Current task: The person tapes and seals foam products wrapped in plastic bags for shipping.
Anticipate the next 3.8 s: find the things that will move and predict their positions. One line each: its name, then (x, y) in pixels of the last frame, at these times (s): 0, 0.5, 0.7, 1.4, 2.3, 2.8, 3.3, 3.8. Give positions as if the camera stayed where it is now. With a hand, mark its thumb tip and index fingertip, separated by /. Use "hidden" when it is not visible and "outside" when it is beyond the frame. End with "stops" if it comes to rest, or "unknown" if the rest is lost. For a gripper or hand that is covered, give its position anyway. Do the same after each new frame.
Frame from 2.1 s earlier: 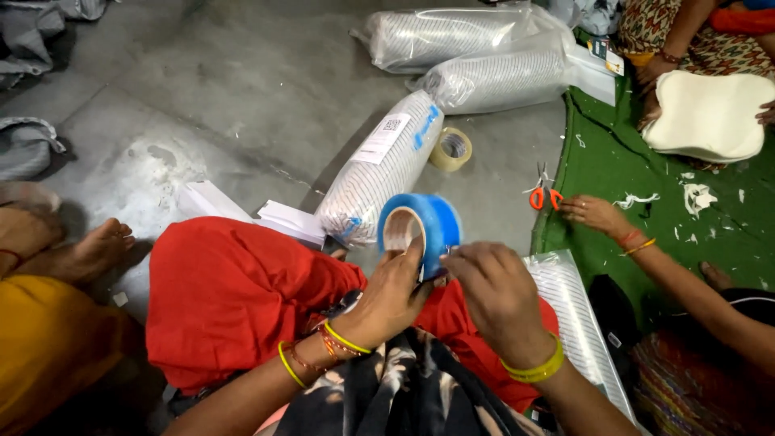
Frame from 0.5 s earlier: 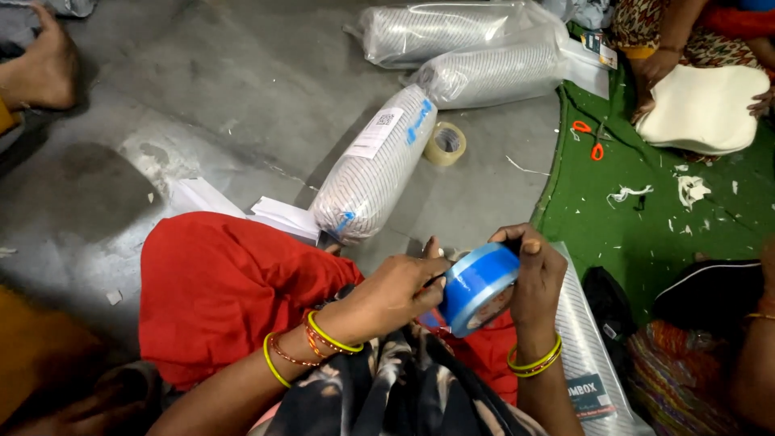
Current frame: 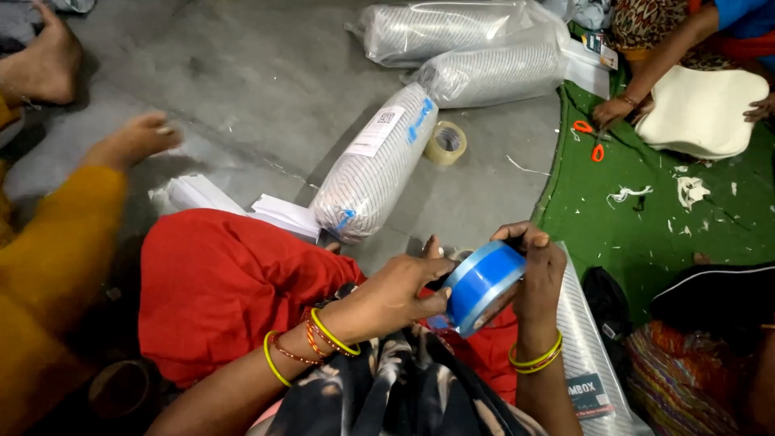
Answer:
blue tape roll: (486, 287) (484, 289) (486, 289) (482, 290) (477, 285) (477, 288) (467, 279) (464, 266)
left hand: (449, 298)/(456, 275) (439, 290)/(450, 278) (454, 300)/(460, 268) (438, 284)/(456, 264) (444, 286)/(446, 264) (428, 278)/(440, 266) (450, 284)/(451, 273) (430, 286)/(435, 277)
right hand: (546, 233)/(501, 242) (551, 230)/(499, 243) (549, 230)/(503, 243) (542, 234)/(503, 244) (528, 229)/(494, 237) (540, 231)/(497, 240) (527, 225)/(485, 232) (507, 220)/(476, 232)

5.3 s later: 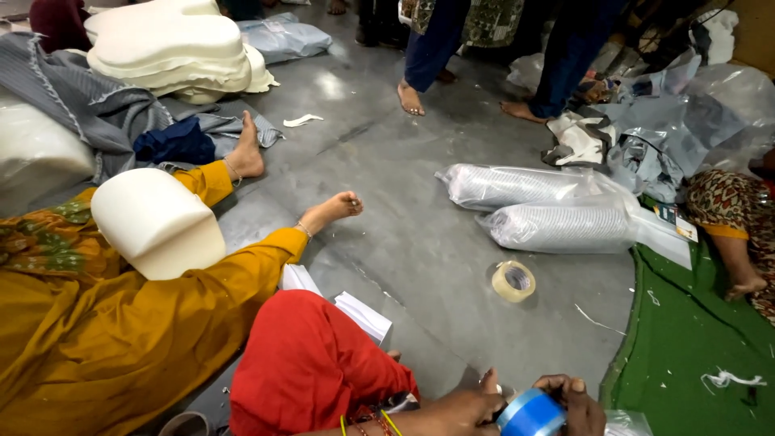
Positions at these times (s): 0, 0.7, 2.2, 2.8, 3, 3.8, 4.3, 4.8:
blue tape roll: (530, 415) (512, 383) (509, 401) (499, 379) (499, 387) (504, 380) (515, 402) (506, 392)
left hand: (495, 430)/(498, 413) (521, 431)/(514, 390) outside/(506, 389) (504, 420)/(494, 372) (503, 424)/(496, 378) (490, 414)/(494, 361) outside/(510, 376) (514, 431)/(501, 379)
right hand: (578, 379)/(545, 388) (588, 380)/(567, 369) (542, 397)/(546, 393) (532, 427)/(529, 411) (529, 409)/(526, 398) (500, 419)/(495, 394) (589, 358)/(601, 353) (531, 404)/(527, 385)

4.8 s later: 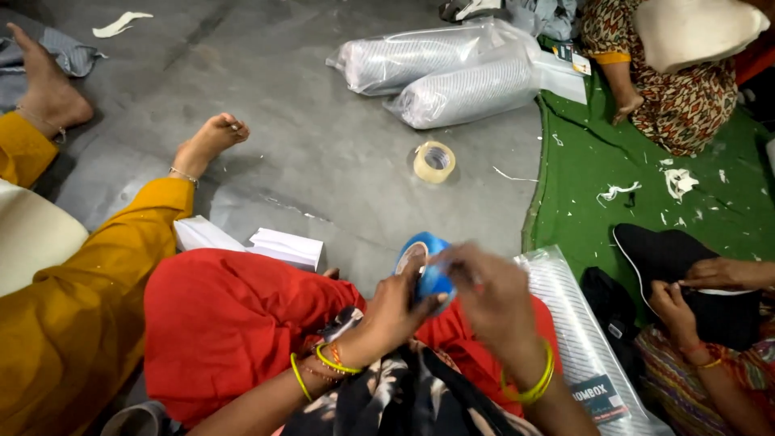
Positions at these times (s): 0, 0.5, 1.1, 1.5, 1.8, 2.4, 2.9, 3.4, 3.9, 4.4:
blue tape roll: (426, 269) (430, 279) (431, 297) (407, 288) (401, 285) (380, 274) (384, 276) (385, 271) (398, 290) (454, 313)
crumpled strip of blue tape: (501, 231) (506, 246) (543, 206) (638, 192) (527, 230) (437, 227) (432, 230) (424, 234) (413, 241) (413, 241)
left hand: (440, 298)/(422, 256) (437, 302)/(425, 255) (433, 296)/(424, 249) (409, 290)/(409, 255) (390, 276)/(403, 255) (353, 244)/(371, 249) (361, 250)/(377, 255) (352, 242)/(372, 253) (353, 259)/(382, 270) (425, 329)/(436, 312)
right hand: (449, 274)/(442, 259) (535, 228)/(544, 221) (595, 169)/(608, 163) (655, 174)/(667, 171) (540, 231)/(529, 211) (445, 228)/(437, 225) (416, 268)/(410, 253) (429, 302)/(434, 284) (423, 310)/(431, 259) (463, 290)/(471, 256)

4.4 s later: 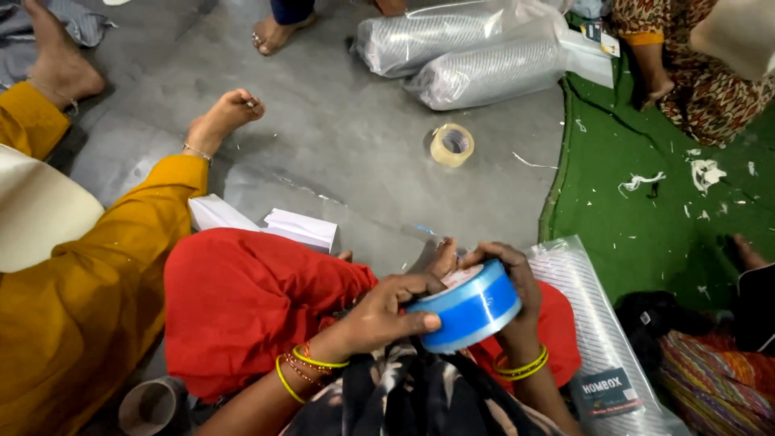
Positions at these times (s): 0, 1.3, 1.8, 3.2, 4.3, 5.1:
blue tape roll: (466, 306) (476, 304) (477, 305) (480, 321) (434, 268) (427, 264)
left hand: (436, 322)/(448, 304) (441, 312)/(454, 286) (439, 293)/(456, 273) (455, 316)/(449, 299) (462, 307)/(452, 270) (452, 296)/(448, 266)
right hand: (476, 283)/(485, 248) (487, 289)/(488, 261) (492, 291)/(490, 257) (486, 297)/(484, 274) (476, 292)/(480, 265) (468, 317)/(474, 310)

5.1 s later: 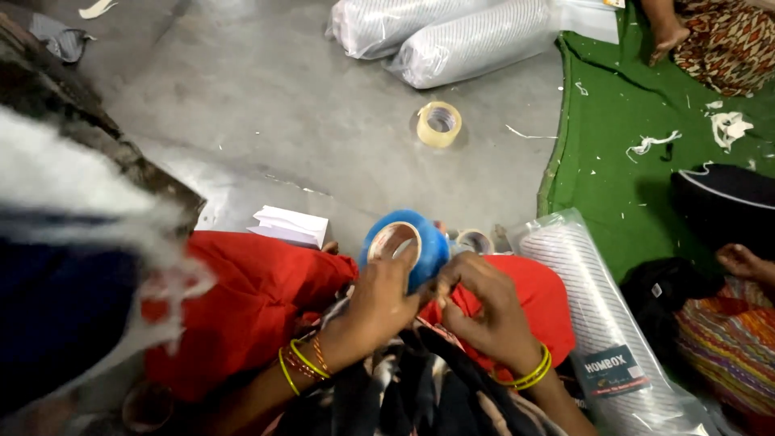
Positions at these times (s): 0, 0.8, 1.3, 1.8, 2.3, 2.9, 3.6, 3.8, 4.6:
blue tape roll: (403, 249) (437, 277) (437, 288) (435, 288) (419, 279) (417, 278) (409, 272) stops
left hand: (433, 281)/(428, 250) (443, 304)/(440, 283) (406, 278)/(433, 234) (403, 275)/(428, 234) (390, 265)/(424, 276) (392, 265)/(423, 269) (384, 260)/(403, 279) (386, 260)/(405, 277) (384, 260)/(412, 273)
right hand: (445, 303)/(450, 295) (501, 266)/(520, 267) (540, 257)/(535, 261) (528, 236)/(526, 226) (446, 167)/(443, 173) (437, 177)/(437, 192) (441, 172)/(444, 190) (438, 176)/(443, 190) (439, 183)/(441, 192)

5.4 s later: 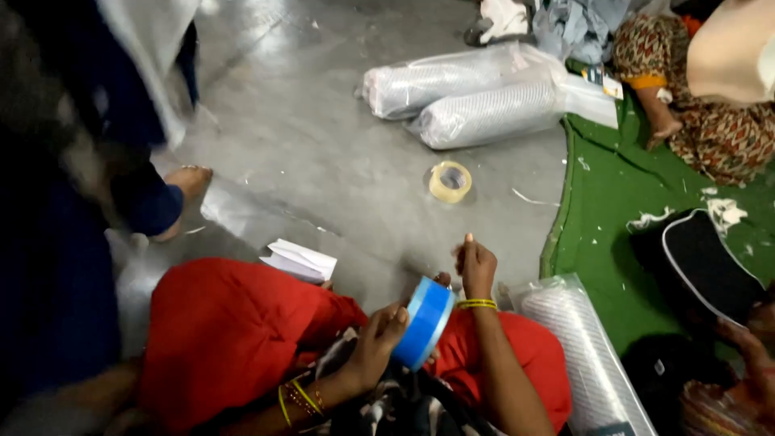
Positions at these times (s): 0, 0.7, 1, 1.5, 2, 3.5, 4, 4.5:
blue tape roll: (421, 323) (401, 314) (403, 316) (411, 312) (419, 312) stops
left hand: (403, 312)/(409, 324) (382, 303)/(407, 310) (384, 304)/(410, 311) (381, 297)/(414, 316) (405, 302)/(417, 309) (401, 314)/(401, 308) (394, 319)/(396, 307) (386, 311)/(393, 305)
right hand: (469, 236)/(456, 253) (455, 248)/(452, 250) (466, 254)/(469, 235) (460, 263)/(403, 266) (463, 282)/(423, 279) (461, 277)/(424, 275) (458, 279)/(423, 277) (462, 272)/(425, 275)

